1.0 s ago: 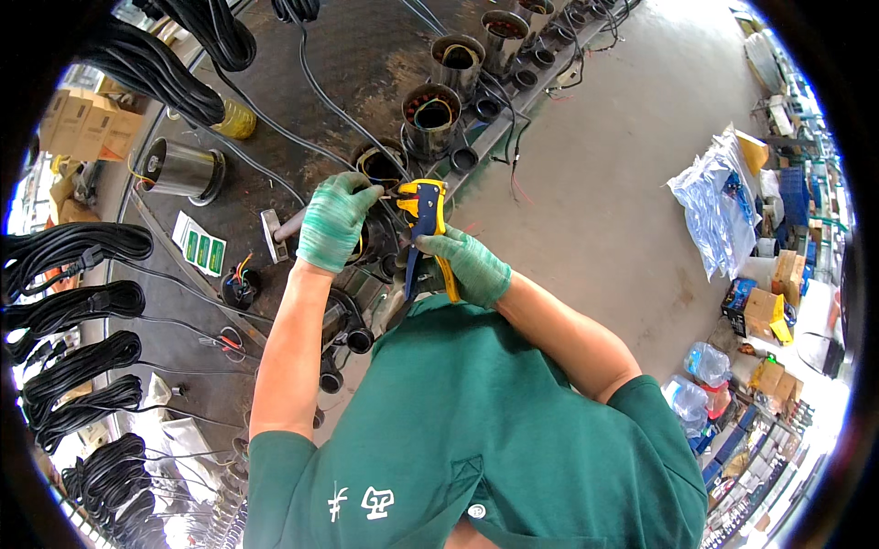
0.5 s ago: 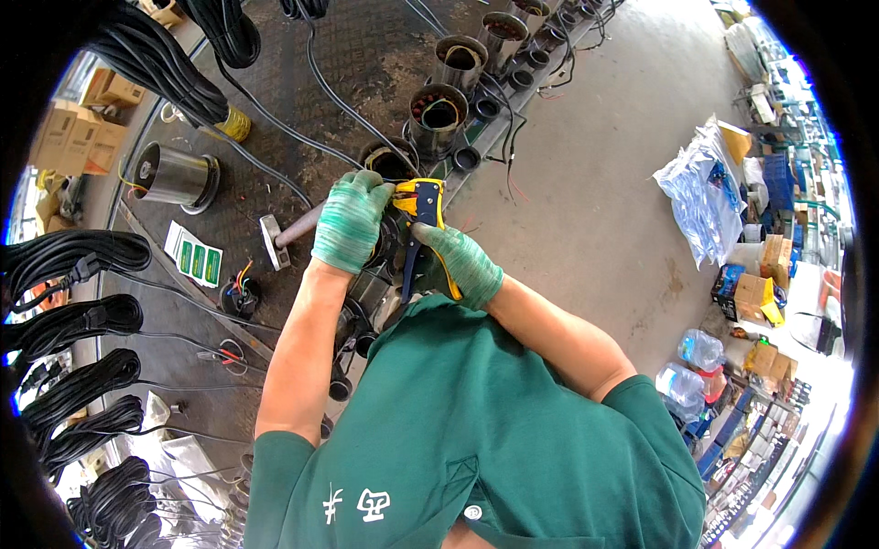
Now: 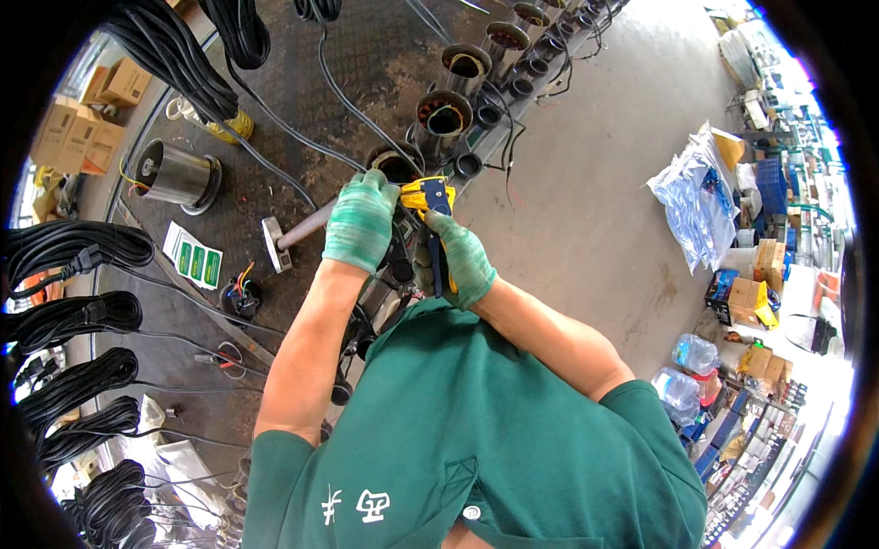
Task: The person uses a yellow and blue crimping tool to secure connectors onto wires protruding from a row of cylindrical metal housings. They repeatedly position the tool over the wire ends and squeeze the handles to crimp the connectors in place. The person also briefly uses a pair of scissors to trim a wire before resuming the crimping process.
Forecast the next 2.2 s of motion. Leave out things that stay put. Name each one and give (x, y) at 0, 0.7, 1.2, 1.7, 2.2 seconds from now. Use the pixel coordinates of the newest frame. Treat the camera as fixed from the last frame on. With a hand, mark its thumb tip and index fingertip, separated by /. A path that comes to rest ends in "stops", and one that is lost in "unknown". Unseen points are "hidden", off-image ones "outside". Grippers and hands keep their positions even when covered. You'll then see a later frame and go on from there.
yellow and blue crimping tool: (434, 217) (456, 227) (418, 166) (381, 154) (380, 146)
black cable with wire ends: (365, 170) (356, 159) (343, 165) (335, 160) (335, 157)
left hand: (391, 198)/(390, 191) (381, 190)/(386, 171) (345, 174)/(340, 173) (351, 184)/(343, 176) (354, 179)/(348, 175)
right hand: (428, 220)/(410, 234) (447, 235)/(434, 243) (415, 189)/(405, 188) (386, 171)/(391, 179) (378, 157)/(395, 169)

